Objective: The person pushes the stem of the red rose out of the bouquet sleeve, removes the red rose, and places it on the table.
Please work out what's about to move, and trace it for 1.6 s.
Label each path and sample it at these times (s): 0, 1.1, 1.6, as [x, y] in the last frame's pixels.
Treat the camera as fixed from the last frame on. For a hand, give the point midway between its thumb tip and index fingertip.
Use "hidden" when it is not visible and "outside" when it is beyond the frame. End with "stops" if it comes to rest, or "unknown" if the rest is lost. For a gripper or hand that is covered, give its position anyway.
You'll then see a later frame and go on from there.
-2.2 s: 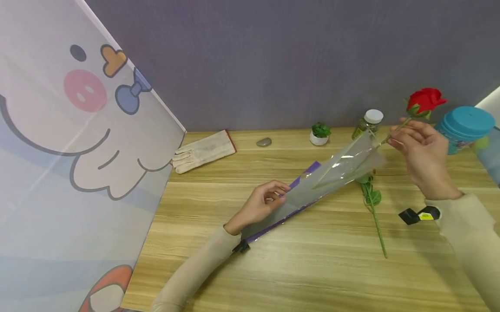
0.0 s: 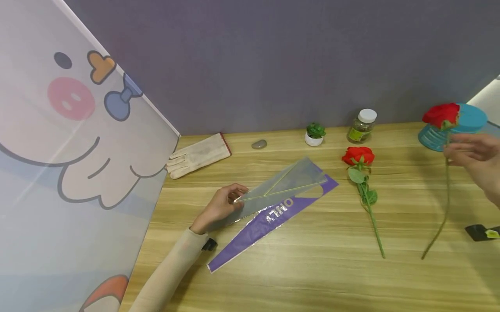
red rose with bare stem: [448, 176] [411, 198] [411, 199]
right hand: [459, 141] [408, 174] [407, 175]

